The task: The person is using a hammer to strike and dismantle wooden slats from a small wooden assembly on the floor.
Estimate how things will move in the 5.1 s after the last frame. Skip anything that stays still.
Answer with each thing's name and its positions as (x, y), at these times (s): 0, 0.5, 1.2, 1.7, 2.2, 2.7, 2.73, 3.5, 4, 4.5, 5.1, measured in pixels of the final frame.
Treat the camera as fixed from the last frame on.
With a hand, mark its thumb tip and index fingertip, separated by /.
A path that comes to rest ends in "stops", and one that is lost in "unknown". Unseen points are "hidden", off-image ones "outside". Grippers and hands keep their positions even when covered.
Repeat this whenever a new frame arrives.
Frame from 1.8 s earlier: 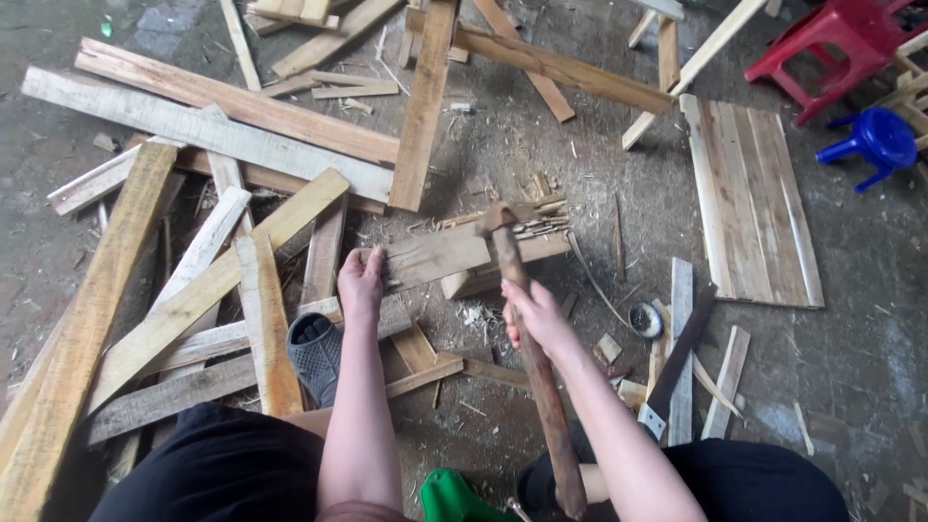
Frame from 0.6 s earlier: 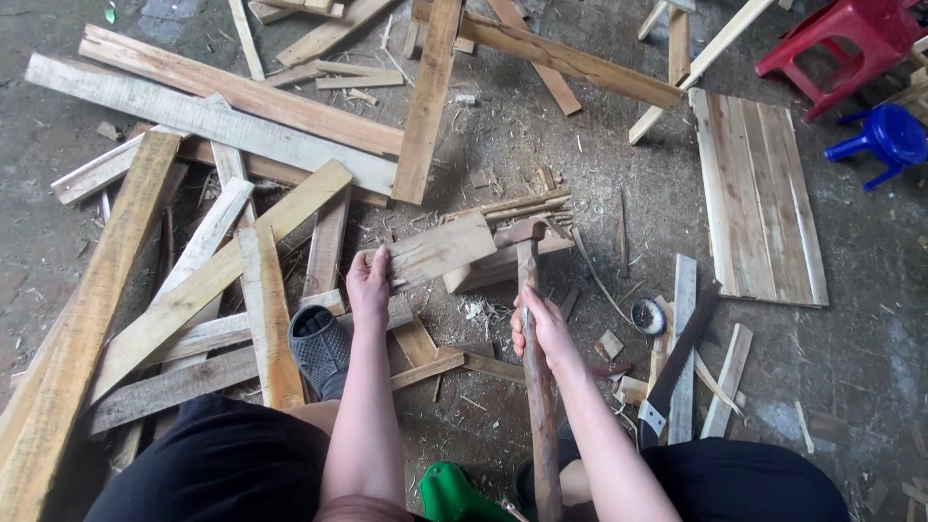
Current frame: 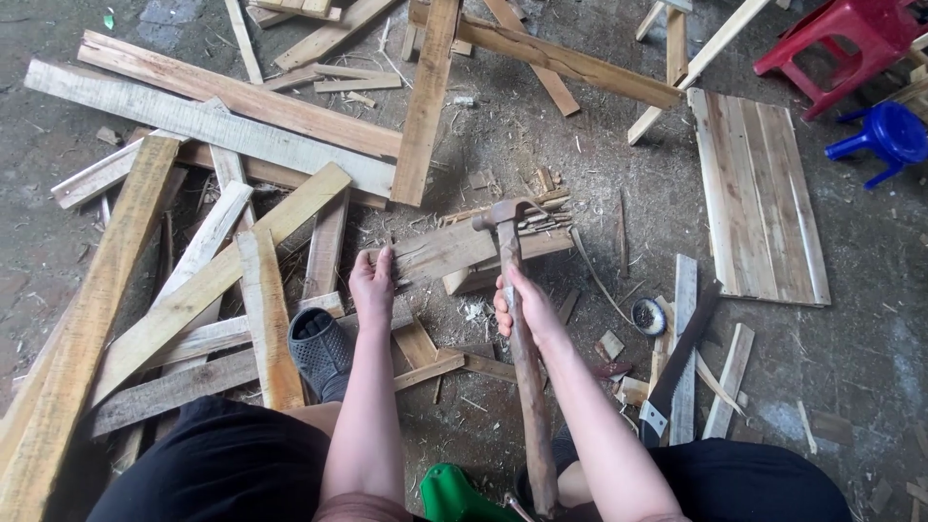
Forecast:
claw hammer with wooden handle: (523, 345) (525, 347) (551, 325) (547, 330) (519, 390) (547, 397) (547, 397) (547, 397) (547, 397) (497, 383) (526, 359)
short wide plank with red mark: (438, 252) (438, 255) (440, 253) (438, 220) (445, 201) (488, 220) (492, 225) (492, 211) (493, 242) (486, 235) (488, 258)
left hand: (385, 254)/(388, 258) (384, 252)/(388, 258) (390, 247)/(392, 251) (374, 221)/(377, 228) (416, 232)/(422, 242) (447, 237)/(452, 248) (450, 241)/(455, 251) (448, 228)/(448, 228) (471, 280)/(481, 268) (436, 256)/(413, 239) (469, 286)/(462, 284)
right hand: (512, 268)/(500, 286) (508, 273)/(501, 290) (542, 258)/(532, 273) (549, 274)/(546, 287) (530, 342)/(550, 326) (575, 303)/(553, 291) (576, 303)/(554, 292) (564, 337)/(538, 349) (525, 360)/(513, 374) (487, 402)/(477, 383) (513, 356)/(511, 352)

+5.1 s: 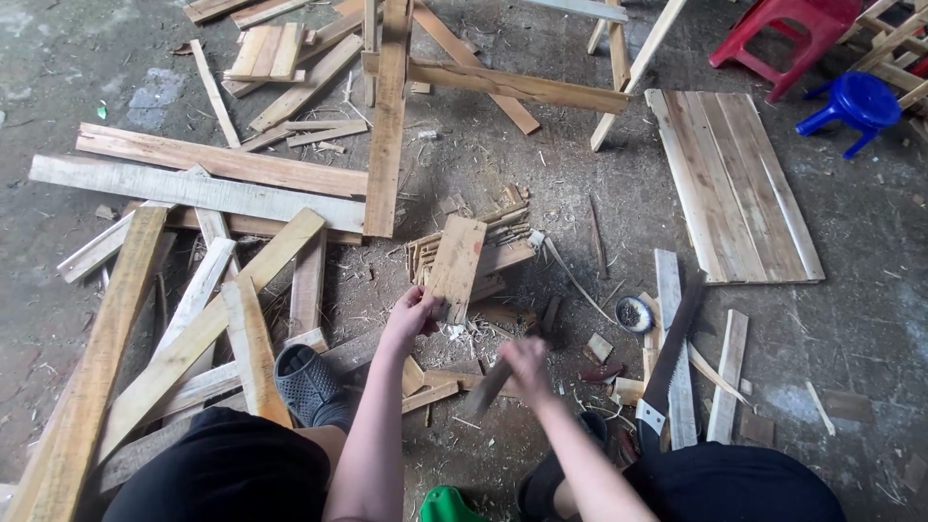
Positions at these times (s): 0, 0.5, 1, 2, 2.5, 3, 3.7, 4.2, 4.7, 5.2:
claw hammer with wooden handle: (510, 362) (633, 227) (603, 248) (517, 166) (489, 125) (538, 187) (599, 267) (701, 276) (723, 293) (744, 305)
short wide plank with red mark: (455, 268) (469, 276) (470, 263) (440, 237) (442, 228) (430, 224) (435, 230) (455, 244) (444, 237) (444, 237)
left hand: (442, 297)/(437, 297) (468, 309)/(467, 319) (470, 306)/(472, 307) (413, 206)/(393, 202) (413, 196)/(403, 185) (405, 183)/(398, 196) (405, 187)/(395, 200) (453, 229)/(406, 202) (542, 279)/(554, 287) (563, 306)/(567, 305)
right hand: (502, 363)/(499, 359) (604, 208)/(611, 221) (558, 252)/(574, 265) (488, 197)/(505, 207) (470, 151)/(483, 160) (508, 219)/(523, 225) (580, 280)/(599, 282) (672, 288)/(697, 285) (723, 304)/(742, 300) (710, 327)/(731, 321)

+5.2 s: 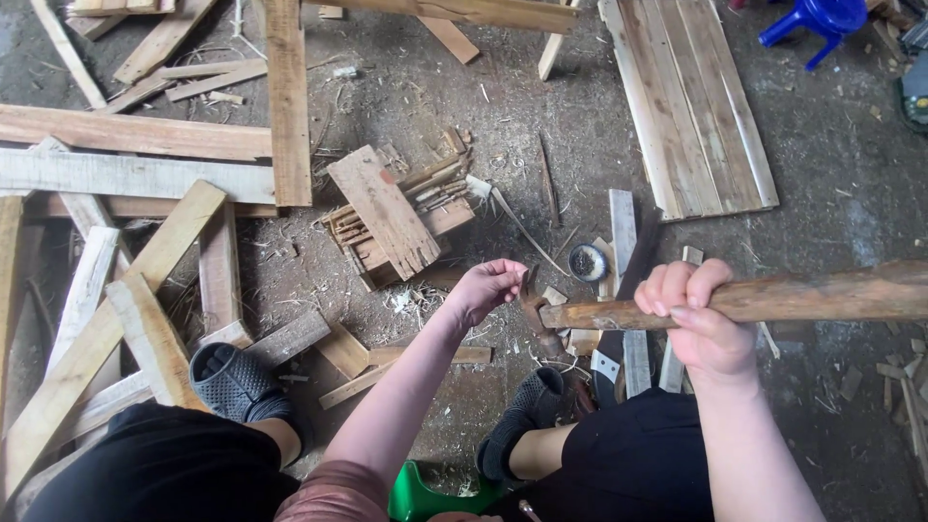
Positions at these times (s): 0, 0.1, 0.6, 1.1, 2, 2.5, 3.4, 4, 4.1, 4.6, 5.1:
claw hammer with wooden handle: (718, 304) (715, 304) (789, 364) (786, 337) (595, 184) (557, 176) (530, 167) (529, 194) (537, 208) (630, 222) (679, 246)
short wide plank with red mark: (384, 212) (384, 212) (384, 212) (384, 212) (419, 218) (425, 215) (411, 233) (366, 212) (366, 208) (345, 186) (384, 221)
left hand: (521, 275)/(525, 273) (529, 280)/(527, 273) (556, 275)/(551, 269) (480, 221)/(439, 197) (403, 213)/(413, 196) (404, 217)/(414, 197) (417, 229)/(417, 216) (368, 194)/(342, 195) (367, 192)/(339, 195) (325, 156)/(317, 187) (386, 201)/(379, 186)
right hand: (677, 318)/(700, 312) (662, 316)/(688, 314) (755, 360)/(781, 356) (751, 334)/(777, 329) (542, 178)/(559, 190) (502, 174)/(521, 187) (479, 164)/(496, 176) (488, 173)/(499, 188) (497, 185)/(509, 200) (678, 206)/(667, 229) (670, 234)/(677, 242)

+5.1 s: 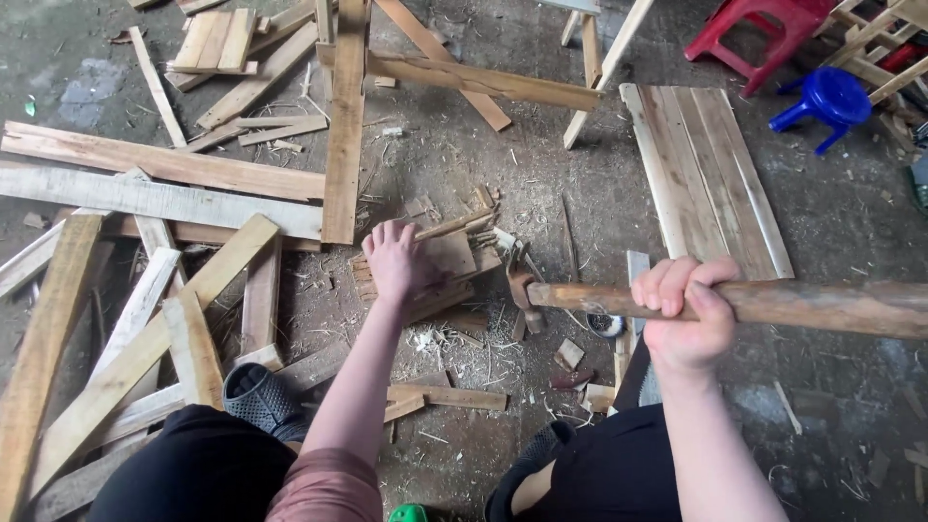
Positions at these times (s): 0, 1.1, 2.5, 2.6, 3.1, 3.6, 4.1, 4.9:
claw hammer with wooden handle: (703, 300) (738, 329) (757, 321) (762, 324) (839, 330) (735, 328) (511, 405) (457, 398)
short wide plank with red mark: (423, 264) (420, 260) (420, 260) (420, 260) (420, 260) (420, 260) (415, 279) (331, 270)
left hand: (426, 247)/(420, 232) (541, 309)/(532, 275) (612, 399)/(617, 391) (622, 387)/(619, 377) (596, 319)/(581, 302) (486, 281)/(482, 247) (401, 306)/(386, 256) (319, 323)/(297, 223)
right hand: (695, 288)/(701, 296) (630, 301)/(641, 321) (639, 355)/(651, 371) (647, 358)/(657, 374) (733, 349)/(739, 367) (618, 336)/(627, 335) (499, 431)/(479, 416) (471, 250)/(467, 261)

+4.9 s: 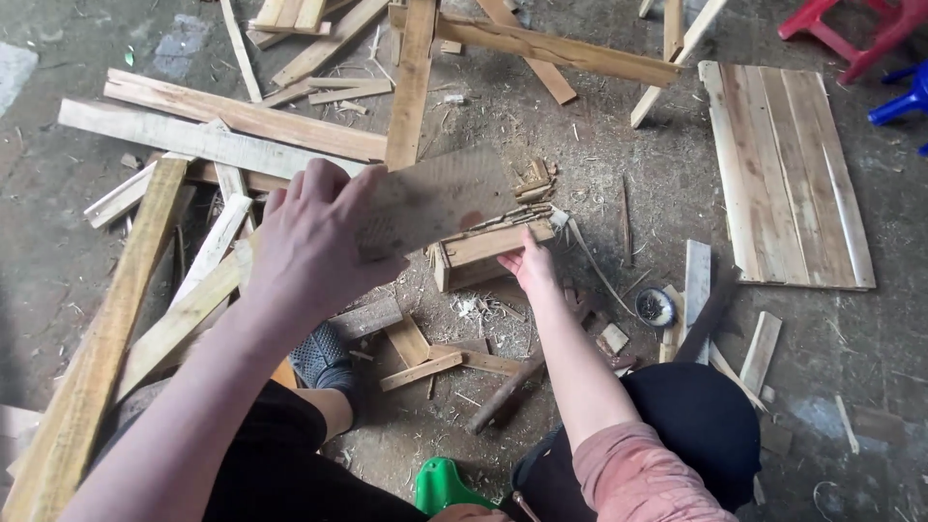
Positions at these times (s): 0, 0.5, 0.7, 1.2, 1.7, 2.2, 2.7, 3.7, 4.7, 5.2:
short wide plank with red mark: (413, 206) (386, 135) (381, 124) (379, 126) (356, 103) (361, 103) (367, 103) (383, 123) (359, 152) (382, 212)
small slatted wooden box assembly: (490, 244) (489, 241) (498, 235) (498, 245) (533, 266) (503, 279) (501, 283) (499, 272) (511, 285) (511, 285)
narrow wooden slat: hidden hidden hidden hidden hidden hidden hidden (490, 278) (463, 331) (485, 348)
left hand: (389, 264)/(377, 168) (371, 224)/(351, 128) (376, 214)/(346, 119) (373, 200)/(346, 114) (358, 196)/(321, 107) (357, 198)/(316, 112) (361, 202)/(320, 116) (367, 200)/(339, 111) (369, 209)/(337, 120) (388, 244)/(370, 177)
right hand: (529, 221)/(523, 233) (526, 229)/(525, 238) (533, 234)/(523, 234) (514, 241)/(507, 245) (505, 262)/(518, 265) (496, 243)/(505, 241) (547, 254)/(548, 254) (514, 292)/(511, 265) (477, 341)/(488, 339) (486, 339)/(479, 342)

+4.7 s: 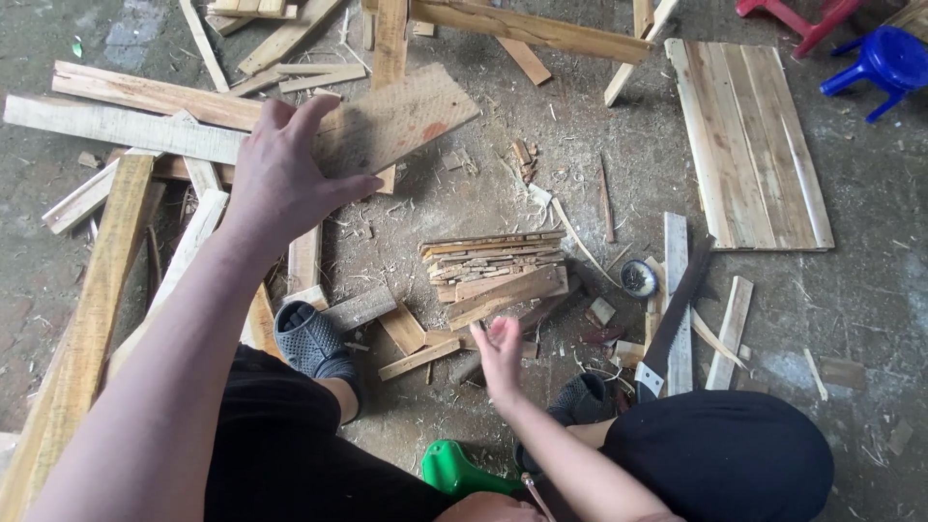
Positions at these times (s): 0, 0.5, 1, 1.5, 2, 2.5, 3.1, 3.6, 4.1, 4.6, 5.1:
claw hammer with wooden handle: (519, 331) (519, 331) (519, 331) (519, 331) (519, 331) (519, 331) (589, 350) (723, 293) (643, 390) (640, 418) (626, 418)
short wide plank with red mark: (392, 123) (403, 192) (445, 318) (475, 355) (438, 353) (462, 325) stops
small slatted wooden box assembly: (493, 271) (493, 271) (493, 271) (493, 271) (493, 271) (493, 271) (501, 248) (514, 253) (503, 250) stops
narrow wooden slat: (503, 297) (512, 320) (580, 334) (618, 323) (604, 309) (585, 273) stops
left hand: (374, 191)/(338, 98) (389, 227)/(366, 159) (369, 315)/(406, 306) (429, 378)/(438, 319) (412, 347)/(407, 316) (512, 314)/(482, 250) (510, 284)/(480, 213) (512, 294)/(488, 222) (491, 285)/(480, 216) stops
right hand: (475, 322)/(486, 319) (482, 320)/(474, 324) (519, 347)/(528, 353) (566, 312)/(563, 333) (571, 315)/(545, 320) (499, 341)/(512, 346) (567, 350)/(566, 355) (661, 330)/(668, 322) (615, 373)/(601, 359) (608, 408)/(594, 389) (591, 394)/(586, 387)

